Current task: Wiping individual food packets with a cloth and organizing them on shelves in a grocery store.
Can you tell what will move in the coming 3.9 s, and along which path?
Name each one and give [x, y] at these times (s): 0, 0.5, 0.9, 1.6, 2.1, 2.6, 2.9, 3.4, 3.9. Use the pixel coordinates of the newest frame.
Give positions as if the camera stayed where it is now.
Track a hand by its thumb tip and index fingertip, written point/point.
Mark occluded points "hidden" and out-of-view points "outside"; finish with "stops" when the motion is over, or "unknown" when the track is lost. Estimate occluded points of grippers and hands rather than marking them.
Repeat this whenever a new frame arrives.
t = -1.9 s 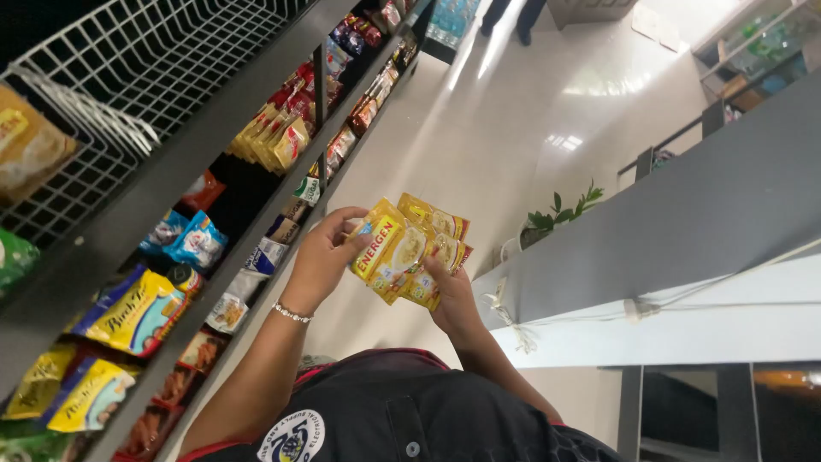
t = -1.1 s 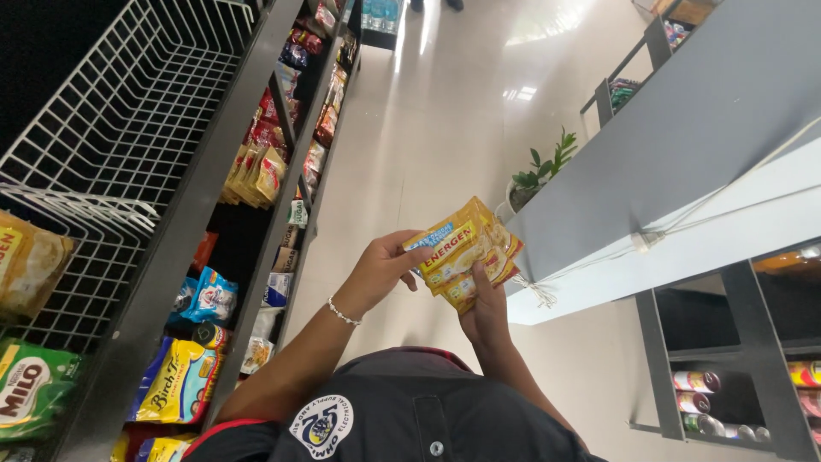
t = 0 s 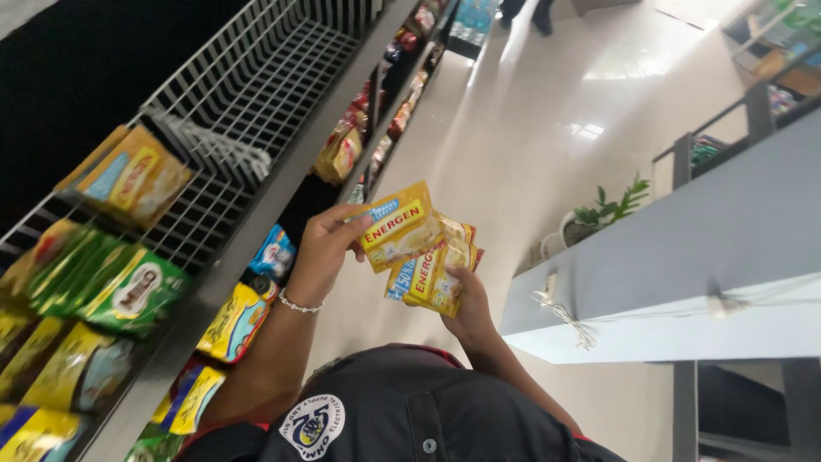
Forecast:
bunch of yellow Energen packets: [436, 269] [334, 227] [302, 221] [294, 261] outside outside outside [439, 349] [617, 375]
single yellow Energen packet: [398, 226] [213, 160] [150, 169] [150, 193] [150, 193] [150, 193] [150, 193] hidden hidden
single yellow Energen packet: [428, 275] [329, 235] [301, 229] [305, 268] outside outside outside outside [599, 395]
left hand: [368, 220]/[375, 215] [187, 196]/[182, 181] [114, 183]/[98, 171] [215, 255]/[205, 247] outside outside outside outside/[472, 435] outside/[627, 432]
right hand: [451, 268]/[437, 248] [355, 230]/[337, 216] [319, 214]/[303, 203] [307, 249]/[279, 255] outside outside outside [453, 394]/[420, 369] [639, 390]/[600, 361]

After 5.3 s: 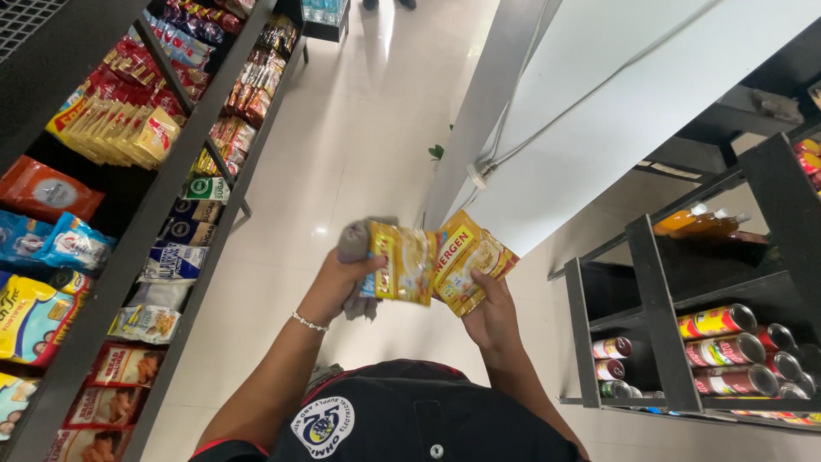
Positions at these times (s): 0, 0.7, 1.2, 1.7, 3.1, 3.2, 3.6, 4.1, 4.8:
grey-purple cleaning cloth: [358, 263] [399, 280] [352, 250] [424, 253] [381, 233] [361, 241] [274, 338] outside outside
bunch of yellow Energen packets: [472, 263] [446, 257] [422, 249] [457, 267] [460, 267] [458, 263] [360, 282] [169, 435] outside
single yellow Energen packet: [399, 263] [439, 257] [408, 257] hidden [436, 274] [436, 270] [349, 309] [198, 455] outside
left hand: [383, 261]/[383, 248] [398, 293]/[404, 286] [356, 278]/[358, 235] [456, 292]/[445, 240] [391, 241]/[383, 221] [366, 247]/[365, 227] [244, 324]/[276, 318] outside outside
right hand: [474, 272]/[473, 242] [458, 243]/[421, 235] [431, 243]/[409, 234] [432, 273]/[429, 251] [479, 267]/[458, 249] [479, 263]/[458, 246] [373, 280]/[351, 276] [178, 421]/[164, 427] outside

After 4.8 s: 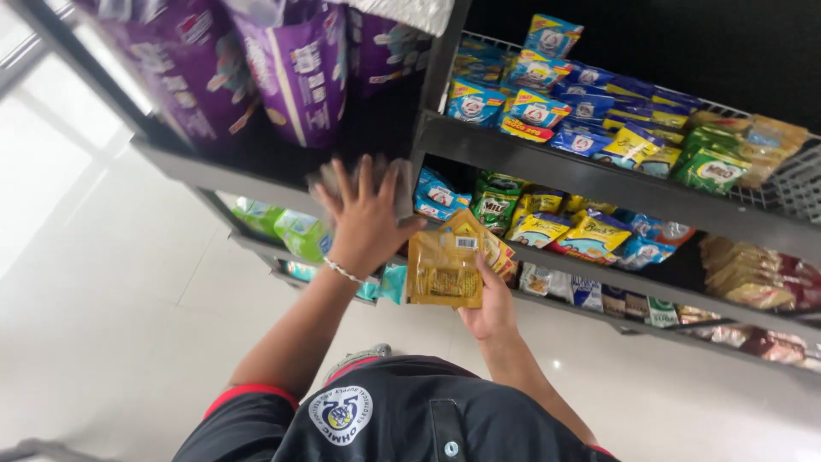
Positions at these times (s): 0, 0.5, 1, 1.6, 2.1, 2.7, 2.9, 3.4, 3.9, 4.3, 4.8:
grey-purple cleaning cloth: [372, 186] [373, 188] [373, 188] [373, 188] [373, 188] [373, 188] [373, 188] [373, 188] [373, 188] [373, 188] [384, 206]
bunch of yellow Energen packets: [470, 254] [606, 309] [739, 349] [817, 284] [791, 262] [734, 332] [726, 368] [681, 418] [592, 310] [482, 216] [429, 198]
single yellow Energen packet: [445, 268] [589, 304] [739, 303] [809, 173] [762, 163] [753, 171] stops
single yellow Energen packet: hidden hidden hidden [814, 284] [786, 262] [733, 337] [726, 373] [681, 421] [591, 313] [482, 218] [429, 200]
left hand: [420, 224]/[395, 161] [556, 287]/[605, 289] [759, 286]/[768, 289] outside [791, 170]/[814, 142] [720, 361]/[704, 347] [731, 416]/[712, 400] outside [508, 404]/[495, 392] [414, 213]/[382, 175] [406, 227]/[382, 226]
right hand: [483, 256]/[465, 244] [627, 316]/[610, 295] [775, 355]/[743, 328] outside/[809, 263] outside/[779, 242] [750, 313]/[715, 316] [734, 344]/[702, 354] [694, 388]/[647, 426] [623, 269]/[556, 297] [504, 177]/[445, 206] [455, 170]/[405, 170]

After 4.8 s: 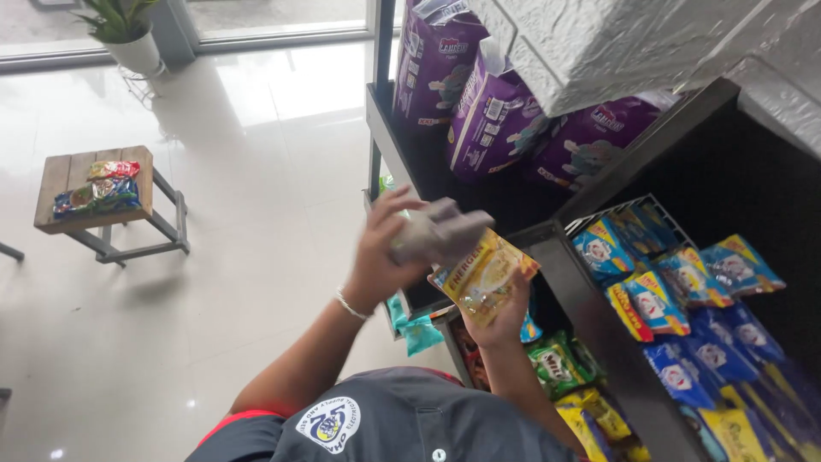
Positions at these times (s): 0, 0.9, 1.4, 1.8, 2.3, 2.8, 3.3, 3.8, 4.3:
grey-purple cleaning cloth: [439, 234] [333, 317] [371, 307] [411, 324] [471, 273] [453, 222] [453, 222] hidden hidden
bunch of yellow Energen packets: [485, 273] [389, 328] [427, 377] [494, 416] [446, 388] [496, 446] outside outside outside
single yellow Energen packet: [482, 275] [378, 324] [424, 307] [469, 397] [425, 375] [488, 429] outside outside outside
left hand: [434, 257]/[417, 236] [315, 290]/[351, 291] [359, 313]/[361, 267] [384, 370]/[412, 337] [445, 312]/[462, 260] [424, 456]/[489, 423] outside outside outside
right hand: [522, 271]/[490, 240] [403, 329]/[406, 303] [463, 386]/[438, 335] [498, 416]/[493, 386] [455, 388]/[444, 358] [522, 451]/[512, 419] outside outside outside

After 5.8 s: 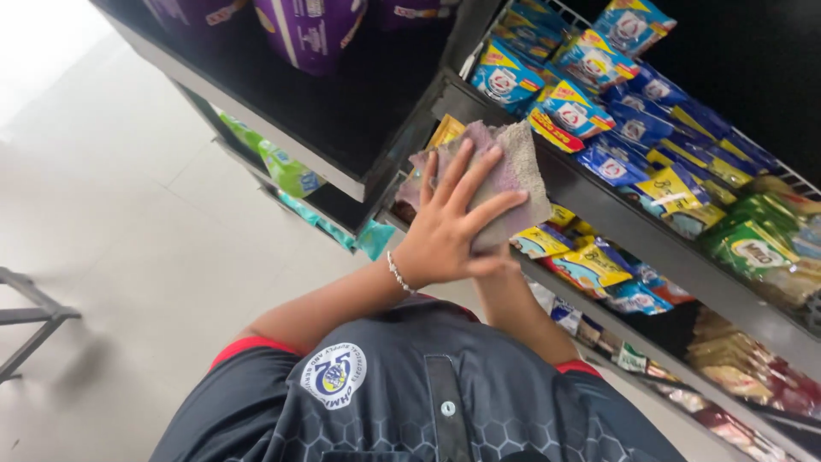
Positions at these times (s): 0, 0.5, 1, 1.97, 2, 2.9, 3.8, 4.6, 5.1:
grey-purple cleaning cloth: [488, 182] [484, 140] [583, 272] [662, 247] [660, 249] [684, 393] outside outside outside
bunch of yellow Energen packets: [449, 135] [498, 204] [645, 277] outside outside outside hidden hidden hidden
left hand: [518, 260]/[520, 195] [452, 143]/[505, 117] [575, 299]/[597, 265] [737, 285]/[740, 256] [736, 286]/[738, 257] [734, 391]/[747, 384] outside outside outside
right hand: [528, 190]/[489, 146] [541, 186]/[523, 167] [623, 266]/[623, 241] outside outside outside/[813, 399] outside outside outside

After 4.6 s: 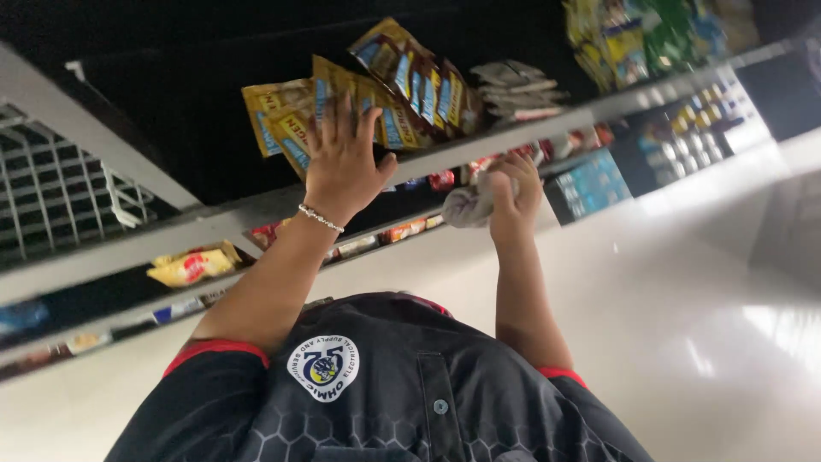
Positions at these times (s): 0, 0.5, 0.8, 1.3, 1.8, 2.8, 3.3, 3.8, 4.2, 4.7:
grey-purple cleaning cloth: [475, 201] [436, 162] [442, 161] [434, 162] [445, 159] [442, 140] [397, 297] outside outside outside
bunch of yellow Energen packets: [366, 109] [376, 106] [355, 98] [345, 82] [401, 88] [436, 54] [318, 234] [227, 451] outside outside
left hand: [393, 157]/[373, 106] [382, 132]/[356, 68] [389, 132]/[345, 95] [339, 104]/[303, 86] [383, 109]/[365, 80] [449, 175]/[429, 157] [360, 300]/[334, 301] outside outside outside
right hand: [503, 177]/[489, 173] [415, 130]/[419, 128] [421, 127]/[425, 126] [415, 126]/[415, 117] [420, 130]/[399, 92] [456, 63]/[426, 58] [354, 237]/[309, 241] outside outside outside

